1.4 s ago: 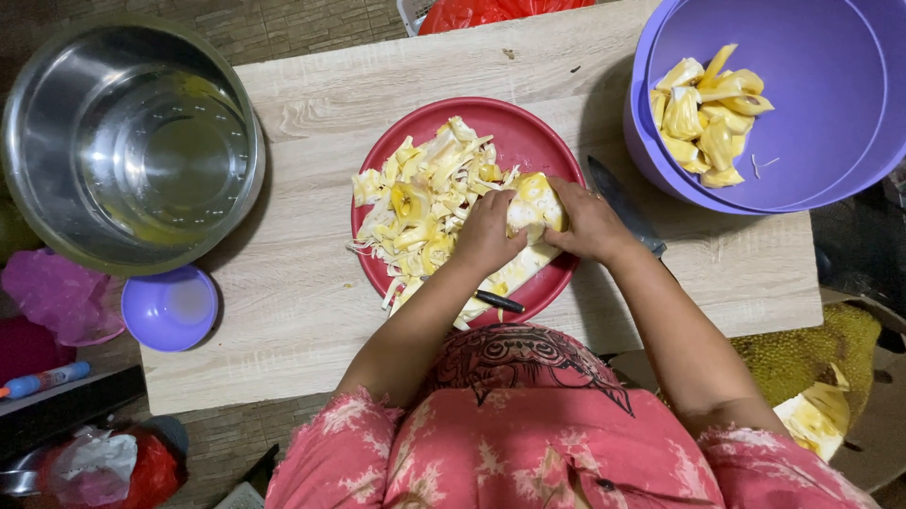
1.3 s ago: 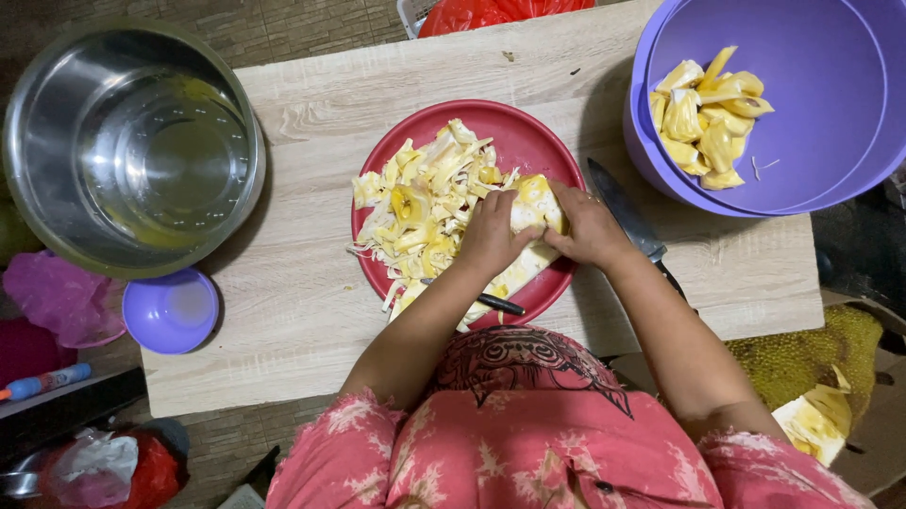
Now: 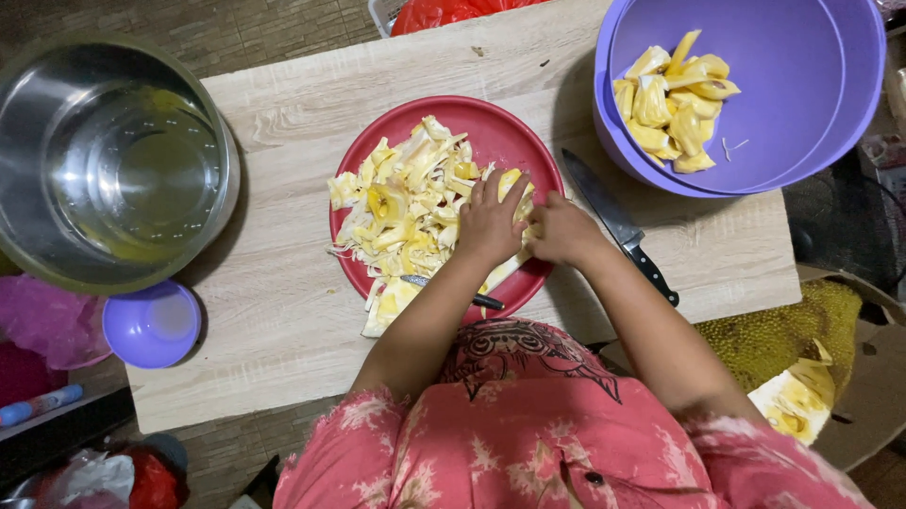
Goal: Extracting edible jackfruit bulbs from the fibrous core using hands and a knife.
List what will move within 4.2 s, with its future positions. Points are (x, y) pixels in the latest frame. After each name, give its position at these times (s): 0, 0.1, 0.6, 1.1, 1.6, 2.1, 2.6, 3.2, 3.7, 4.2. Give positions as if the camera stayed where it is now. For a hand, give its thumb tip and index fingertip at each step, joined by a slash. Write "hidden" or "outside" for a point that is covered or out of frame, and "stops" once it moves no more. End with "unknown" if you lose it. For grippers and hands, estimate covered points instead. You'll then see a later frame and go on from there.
jackfruit section with rind: (515, 209) (514, 208) (523, 227) (523, 230) (411, 278) stops
yellow jackfruit bulb: hidden hidden hidden (605, 268) (511, 226) (464, 244) (396, 233) (396, 247) (383, 250) (396, 256)
pale fibrous jackfruit strip: hidden hidden hidden hidden hidden hidden (476, 228) (444, 250) hidden hidden
left hand: (522, 226)/(526, 178) (517, 224)/(527, 178) (521, 220)/(525, 176) (521, 224)/(527, 179) (520, 252)/(502, 199) (454, 256)/(443, 215) (419, 255)/(405, 222) (429, 270)/(403, 220) (359, 248)/(396, 227) (424, 281)/(396, 229)
right hand: (526, 245)/(531, 226) (521, 246)/(523, 222) (537, 259)/(545, 251) (590, 284)/(618, 257) (535, 236)/(535, 212) (492, 214)/(488, 215) (490, 197)/(491, 198) (439, 211)/(440, 214) (435, 211)/(433, 186) (428, 257)/(422, 246)

